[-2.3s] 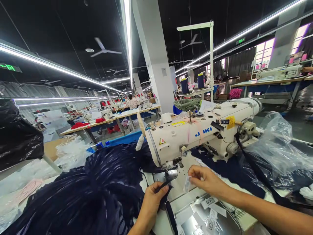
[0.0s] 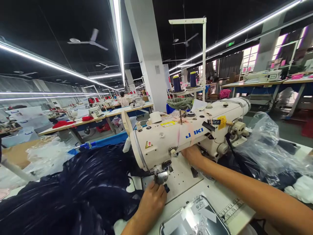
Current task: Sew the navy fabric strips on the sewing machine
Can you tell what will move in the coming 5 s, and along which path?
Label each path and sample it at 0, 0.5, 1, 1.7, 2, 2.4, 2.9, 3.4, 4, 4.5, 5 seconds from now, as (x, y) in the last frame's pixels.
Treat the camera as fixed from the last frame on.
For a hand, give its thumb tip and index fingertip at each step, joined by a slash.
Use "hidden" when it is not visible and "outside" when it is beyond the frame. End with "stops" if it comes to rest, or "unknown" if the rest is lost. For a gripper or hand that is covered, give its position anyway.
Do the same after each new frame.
navy garment with straps: (164, 187) (158, 194) (151, 175) (159, 188) (158, 194) (158, 193) (159, 194) (160, 194) (159, 185) (158, 182) (157, 180)
small navy fabric tab: hidden (186, 174) (186, 172) (182, 165) (162, 180) (164, 189) (163, 191) (162, 182) (159, 180) (158, 178) (157, 178)
left hand: (161, 191)/(162, 200) (152, 196)/(154, 206) (153, 184)/(157, 190) (156, 193)/(158, 201) (155, 197)/(158, 197) (155, 197)/(161, 195) (156, 197)/(159, 201) (156, 205)/(161, 207) (157, 200)/(164, 196) (158, 195)/(164, 194) (159, 190)/(163, 190)
right hand: (184, 154)/(180, 154) (181, 167)/(182, 170) outside (182, 169)/(184, 175) (165, 184)/(165, 187) (164, 185)/(164, 190) (165, 192)/(162, 196) (168, 193)/(163, 193) (169, 184)/(160, 184) (170, 182)/(159, 182) (168, 180)/(159, 181)

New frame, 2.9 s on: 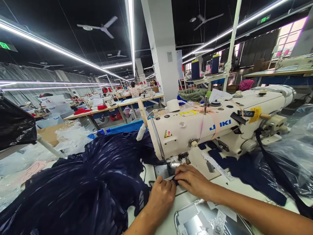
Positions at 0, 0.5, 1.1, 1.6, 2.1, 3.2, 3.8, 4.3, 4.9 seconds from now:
navy garment with straps: (172, 181) (173, 182) (172, 173) (171, 170) (170, 168) (163, 168) stops
white care label: (169, 178) hidden hidden hidden hidden (170, 164) stops
small navy fabric tab: (176, 180) (175, 170) (171, 169) (170, 167) (170, 166) (171, 171) stops
left hand: (170, 184)/(173, 188) (170, 192)/(175, 194) (170, 187)/(177, 184) (171, 182)/(177, 182) (172, 177)/(176, 178) (164, 177)/(171, 173) (162, 178)/(172, 176) (159, 178)/(170, 174) (162, 182)/(172, 177)
right hand: (178, 180)/(175, 184) (181, 181)/(176, 181) (183, 174)/(172, 172) (183, 172)/(172, 170) (181, 169)/(171, 169) (178, 177)/(171, 175) (178, 174)/(171, 175) (179, 175)/(174, 176) (180, 176)/(173, 176)

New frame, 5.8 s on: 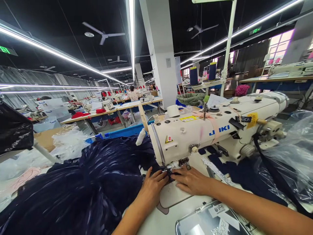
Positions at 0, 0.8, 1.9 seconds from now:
left hand: (159, 186)/(171, 180) (162, 177)/(165, 172) (163, 173)/(166, 172)
right hand: (178, 184)/(171, 178) (187, 186)/(180, 179) (183, 182)/(179, 185)

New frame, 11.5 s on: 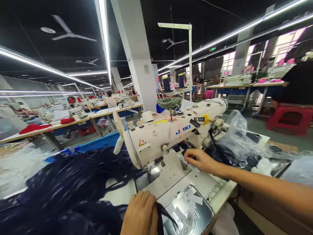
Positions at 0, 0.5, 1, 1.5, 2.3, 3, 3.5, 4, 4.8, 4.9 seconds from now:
navy garment with straps: hidden (150, 187) (150, 190) (148, 198) (146, 197) (147, 198) (151, 193) (154, 189) (150, 197) (150, 197)
white care label: (182, 159) (187, 160) (179, 157) (152, 200) (151, 193) (153, 187) hidden hidden hidden hidden
right hand: (186, 159)/(186, 164) (189, 160)/(190, 163) (178, 152)/(177, 156) (157, 182)/(158, 193) (152, 184)/(156, 186) (153, 188)/(156, 188) (179, 151)/(178, 153) unknown

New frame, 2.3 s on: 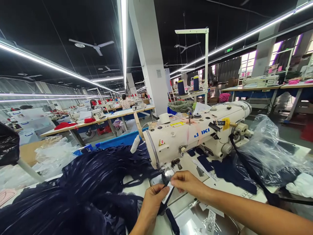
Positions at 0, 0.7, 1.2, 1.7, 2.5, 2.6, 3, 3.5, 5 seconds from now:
navy garment with straps: (164, 196) (165, 196) (168, 192) (170, 189) (166, 196) (166, 196) (167, 194) (168, 194) (167, 183)
small navy fabric tab: hidden hidden hidden hidden (175, 189) (175, 189) (172, 190) (173, 189) (165, 177)
right hand: (170, 183)/(173, 187) (171, 187)/(174, 189) (195, 154)/(194, 157) unknown

